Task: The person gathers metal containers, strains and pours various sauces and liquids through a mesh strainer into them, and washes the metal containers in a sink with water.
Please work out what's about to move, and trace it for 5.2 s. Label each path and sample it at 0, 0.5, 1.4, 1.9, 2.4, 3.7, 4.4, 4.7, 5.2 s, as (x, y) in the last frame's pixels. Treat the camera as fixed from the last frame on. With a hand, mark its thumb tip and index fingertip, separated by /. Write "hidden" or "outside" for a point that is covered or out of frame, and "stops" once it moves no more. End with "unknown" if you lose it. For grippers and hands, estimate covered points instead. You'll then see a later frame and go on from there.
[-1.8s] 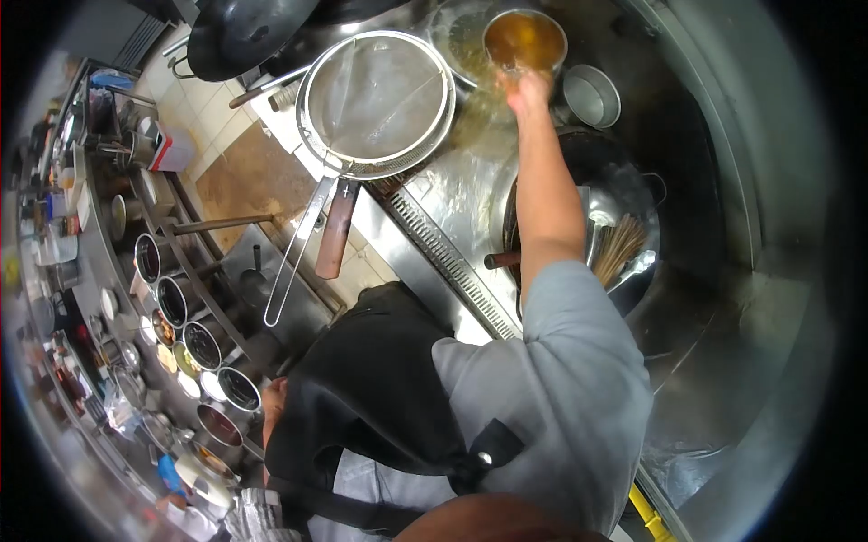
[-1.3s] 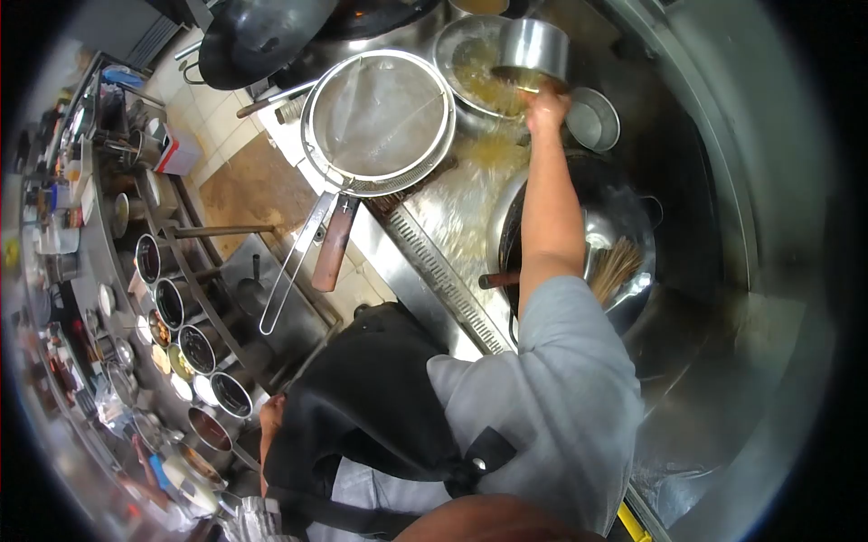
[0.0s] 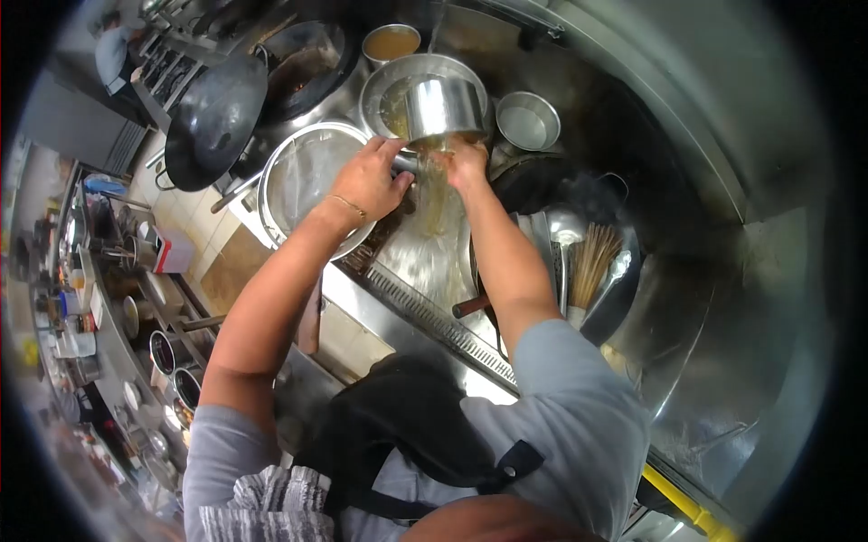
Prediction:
cylindrical steel container: (443, 110) (425, 76) (402, 61) (423, 69) hidden (440, 64) stops
left hand: (405, 174)/(404, 142) (416, 69)/(389, 74) (395, 31)/(393, 52) (429, 32)/(426, 39) (404, 43)/(410, 45) (423, 29)/(424, 28) (424, 49)/(417, 46) (424, 42)/(415, 47) (415, 47)/(408, 64)
right hand: (452, 134)/(452, 131) (458, 84)/(466, 77) (411, 63)/(410, 58) (451, 55)/(446, 59) (418, 43)/(422, 37) (473, 31)/(465, 44) (429, 62)/(427, 63) (419, 69)/(420, 69) (427, 76)/(429, 74)

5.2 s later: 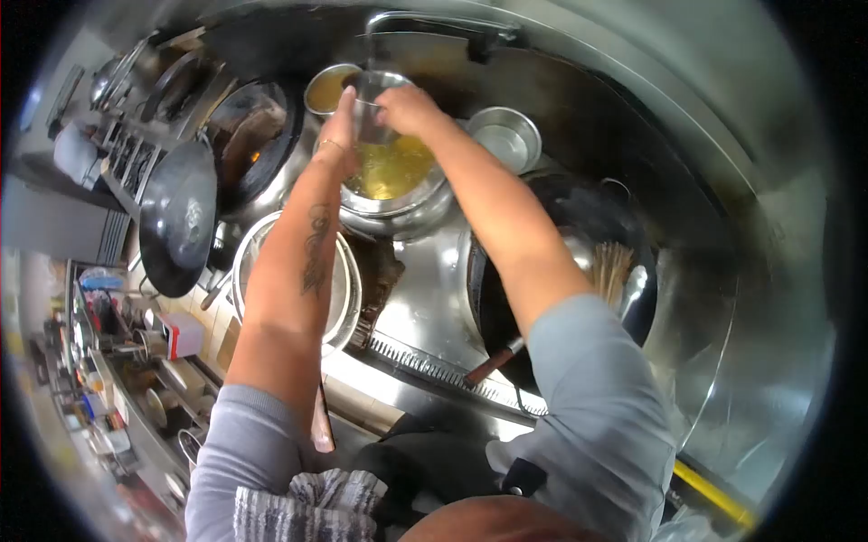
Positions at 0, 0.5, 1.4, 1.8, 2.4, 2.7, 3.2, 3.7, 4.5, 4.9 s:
cylindrical steel container: (380, 107) (417, 119) (452, 326) (226, 519) (229, 504) (240, 494) (261, 473) (252, 470) (253, 464) (247, 452)
cylindrical steel container: hidden hidden (228, 477) (228, 477) (228, 477) (228, 477) (228, 477) (228, 477) (224, 479) (200, 481)
left hand: (352, 97)/(352, 115) (275, 281)/(266, 250) outside outside (261, 507)/(236, 516) (268, 498)/(247, 507) (286, 481)/(261, 483) (270, 470)/(252, 468) (270, 465)/(256, 463) (267, 457)/(267, 450)
right hand: (375, 126)/(377, 122) (430, 112)/(429, 106) (530, 323)/(500, 298) (239, 504)/(230, 493) (276, 475)/(299, 457) (326, 454)/(334, 439) (213, 470)/(213, 461) (224, 466)/(226, 463) (223, 467)/(223, 467) (197, 465)/(197, 465)

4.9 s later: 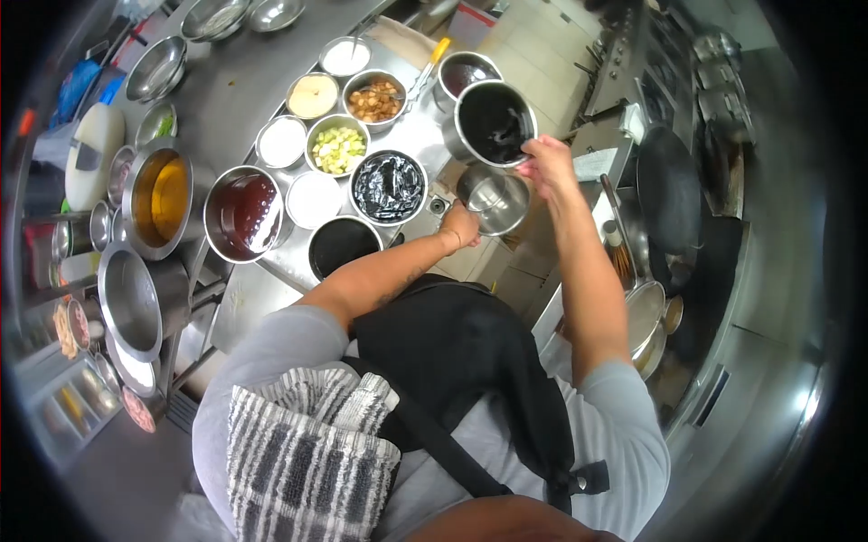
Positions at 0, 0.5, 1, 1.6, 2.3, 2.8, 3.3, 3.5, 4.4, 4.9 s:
cylindrical steel container: (492, 198) (453, 130) (432, 128) stops
cylindrical steel container: (491, 123) (611, 247) (642, 351) (637, 422) (607, 442) (640, 387) (625, 259) (603, 215) (504, 132) (511, 129)
fine mesh strainer with wire handle: (644, 317) (644, 317) (644, 317) (644, 317) (640, 316) (546, 147) (405, 101) (411, 103) (410, 104) (419, 105)
left hand: (473, 215)/(470, 207) (460, 160)/(469, 156) (450, 148)/(452, 139) (590, 278)/(579, 287) (597, 381)/(594, 379) (482, 271)/(476, 279) (367, 222)/(364, 233) (369, 224)/(365, 235) (372, 227)/(370, 238) (376, 226)/(373, 237)
right hand: (525, 144)/(528, 148) (630, 274)/(631, 277) (649, 380)/(649, 381) (632, 450)/(630, 453) (604, 465)/(605, 466) (646, 411)/(645, 414) (644, 283)/(646, 288) (628, 241)/(630, 246) (536, 143)/(538, 146) (542, 136)/(544, 139)

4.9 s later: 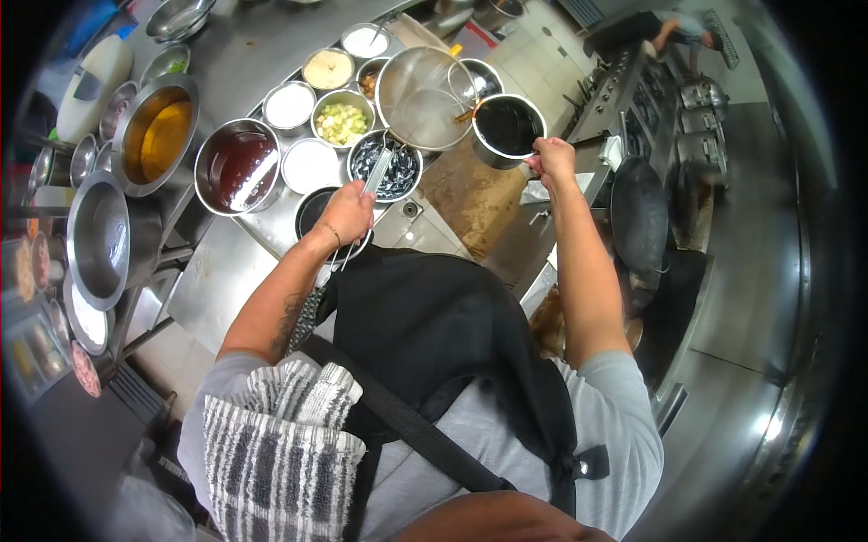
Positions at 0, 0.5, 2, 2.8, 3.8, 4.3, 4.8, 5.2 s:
cylindrical steel container: (509, 130) (506, 131) (509, 118) (510, 109) (506, 94) (503, 89) (505, 85) (503, 80)
right hand: (535, 141)/(536, 144) (533, 139)/(535, 144) (536, 122)/(539, 132) (537, 112)/(541, 123) (535, 101)/(543, 105) (531, 96)/(538, 99) (528, 96)/(535, 99) (526, 90)/(533, 94)

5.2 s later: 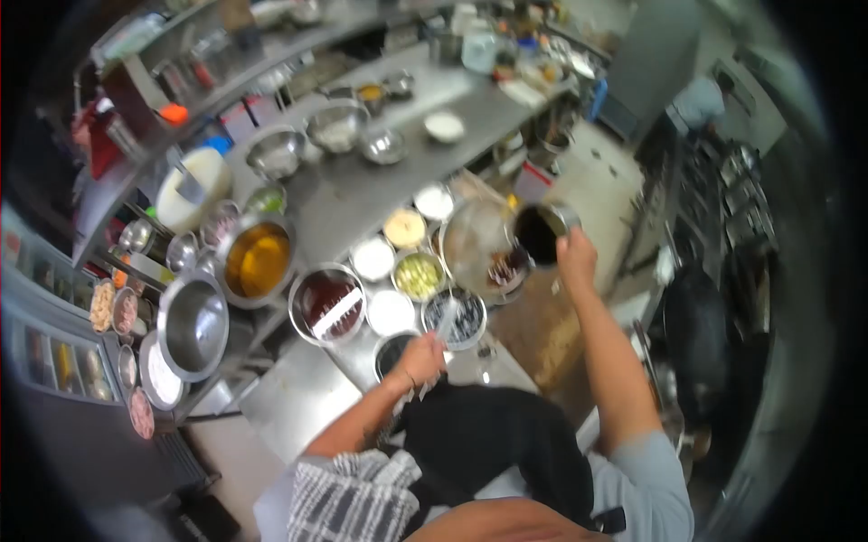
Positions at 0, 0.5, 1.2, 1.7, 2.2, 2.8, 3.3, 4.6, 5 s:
cylindrical steel container: (545, 233) (543, 235) (541, 230) (539, 225) (535, 230) (555, 246) (570, 287) (693, 421) outside
fine mesh strainer with wire handle: (483, 247) (485, 244) (484, 243) (485, 242) (484, 241) (483, 238) (487, 231) (724, 360) (700, 480)
left hand: (443, 341)/(439, 350) (446, 340)/(440, 349) (444, 340)/(439, 347) (446, 339)/(439, 349) (445, 341)/(438, 351) (442, 338)/(437, 347) (444, 336)/(440, 345) (656, 422)/(646, 426) (667, 489)/(668, 482)
right hand: (565, 239)/(571, 241) (563, 240)/(568, 240) (559, 245)/(564, 239) (558, 247)/(562, 242) (555, 259)/(559, 257) (576, 266)/(579, 267) (586, 304)/(588, 314) (692, 440)/(691, 437) outside

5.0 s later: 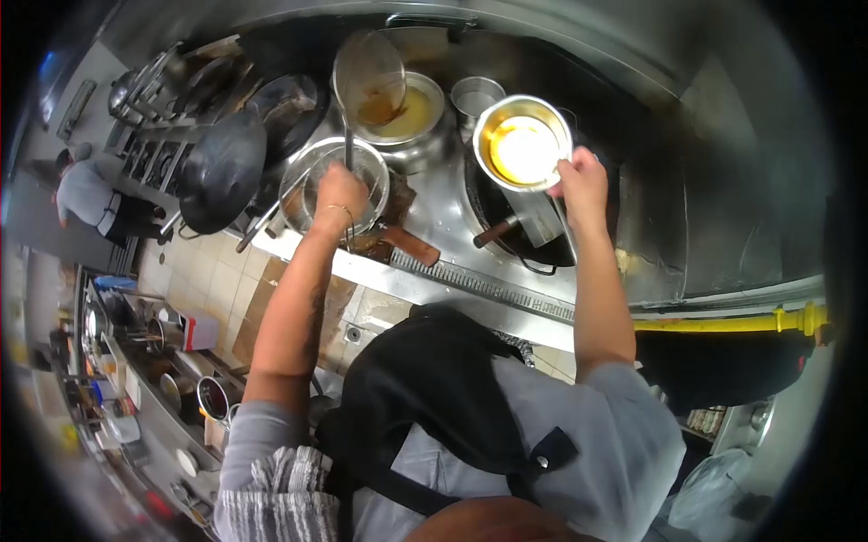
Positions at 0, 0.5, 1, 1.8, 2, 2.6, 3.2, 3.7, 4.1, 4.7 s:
cylindrical steel container: (522, 142) (571, 196) (592, 180) (552, 161) (536, 167) (542, 204) (418, 103) (391, 102) (396, 99) (399, 89)
fine mesh strainer with wire handle: (369, 79) (395, 105) (438, 57) (353, 80) (310, 156) (340, 178) stops
left hand: (347, 176)/(342, 177) (407, 155)/(412, 158) (413, 147)/(411, 121) (377, 230)/(378, 221) (352, 275)/(357, 266) (341, 385)/(348, 378) (309, 397)/(310, 389) (293, 399)/(293, 394) (295, 384)/(294, 380) (300, 384)/(299, 381)
right hand: (559, 164)/(563, 172) (601, 210)/(606, 218) (618, 198)/(622, 207) (582, 180)/(583, 182) (568, 181)/(570, 184) (568, 220)/(565, 217) (441, 108)/(443, 108) (412, 90)/(414, 84) (407, 112)/(410, 109) (408, 98)/(410, 98)

